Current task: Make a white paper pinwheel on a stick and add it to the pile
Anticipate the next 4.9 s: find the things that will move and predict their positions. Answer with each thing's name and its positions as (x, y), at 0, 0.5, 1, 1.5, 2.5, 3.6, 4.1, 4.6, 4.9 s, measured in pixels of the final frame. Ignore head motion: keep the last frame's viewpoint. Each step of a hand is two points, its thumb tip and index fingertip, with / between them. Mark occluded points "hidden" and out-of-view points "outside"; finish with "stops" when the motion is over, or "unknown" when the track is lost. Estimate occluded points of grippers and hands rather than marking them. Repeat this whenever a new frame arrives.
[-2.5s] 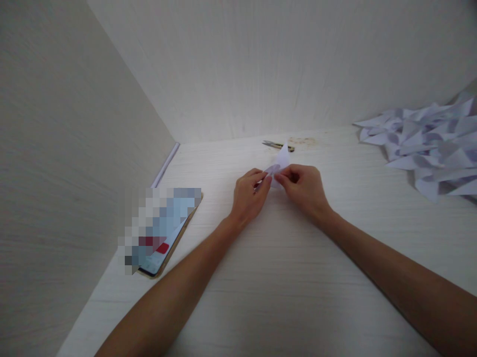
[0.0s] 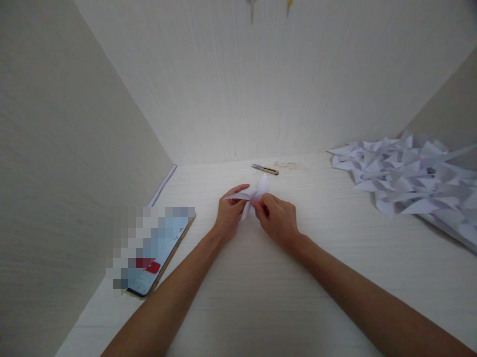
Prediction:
white paper pinwheel head: (252, 197) (249, 198) (250, 198) (257, 197) (259, 198) (267, 195) (271, 198) (272, 202) (269, 202)
rolled white paper stick: (162, 187) (162, 187) (162, 187) (162, 187) (162, 187) hidden (224, 259) (228, 263) (228, 265)
left hand: (253, 199)/(249, 186) (252, 201)/(248, 185) (252, 199)/(249, 186) (248, 193)/(249, 197) (256, 198)/(253, 197) unknown
right hand: (255, 202)/(258, 211) (250, 204)/(258, 213) (250, 207)/(257, 195) (255, 205)/(254, 197) (255, 204)/(255, 198) (259, 201)/(259, 195) (272, 203)/(272, 201) (271, 207)/(269, 203) (268, 209)/(268, 202)

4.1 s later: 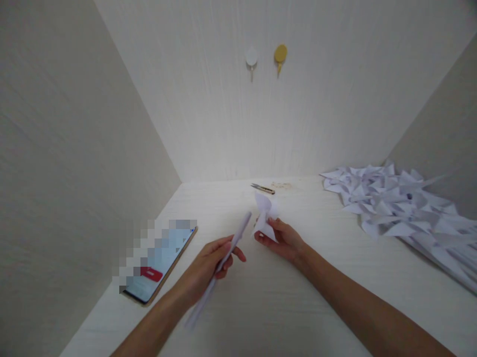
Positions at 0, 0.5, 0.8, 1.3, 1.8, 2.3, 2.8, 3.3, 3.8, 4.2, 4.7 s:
white paper pinwheel head: (265, 215) (264, 220) (262, 220) (258, 222) (258, 223) (252, 222) (221, 208) (238, 200) (354, 215) (365, 219) (365, 219)
rolled white paper stick: (221, 267) (221, 272) (222, 274) (226, 266) (227, 267) (222, 283) (213, 279) (253, 273) (412, 267) (430, 280) (430, 280)
left hand: (238, 244)/(243, 245) (241, 257)/(246, 240) (241, 257)/(246, 240) (240, 259)/(247, 241) (241, 261)/(247, 246) (245, 256)/(247, 250) (228, 244)/(229, 238) (221, 241)/(226, 232) (228, 247)/(229, 237) (233, 252)/(235, 244) (247, 278)/(239, 296)
right hand: (265, 220)/(266, 219) (264, 224)/(263, 220) (261, 225)/(263, 219) (257, 228)/(254, 222) (254, 227)/(252, 228) (263, 216)/(254, 219) (223, 284)/(234, 292) (261, 287)/(264, 285) (436, 286)/(410, 275) (435, 282)/(412, 258) (309, 259)/(309, 265)

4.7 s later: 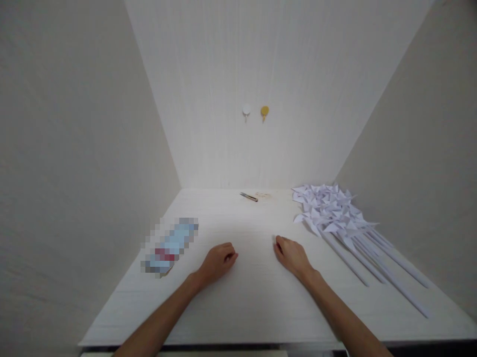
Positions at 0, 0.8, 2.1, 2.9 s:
smartphone: (173, 246) (173, 247) (193, 226) (194, 225)
left hand: (236, 254)/(231, 265) (166, 272)/(165, 257) (192, 233)/(193, 233) (195, 242)/(191, 231)

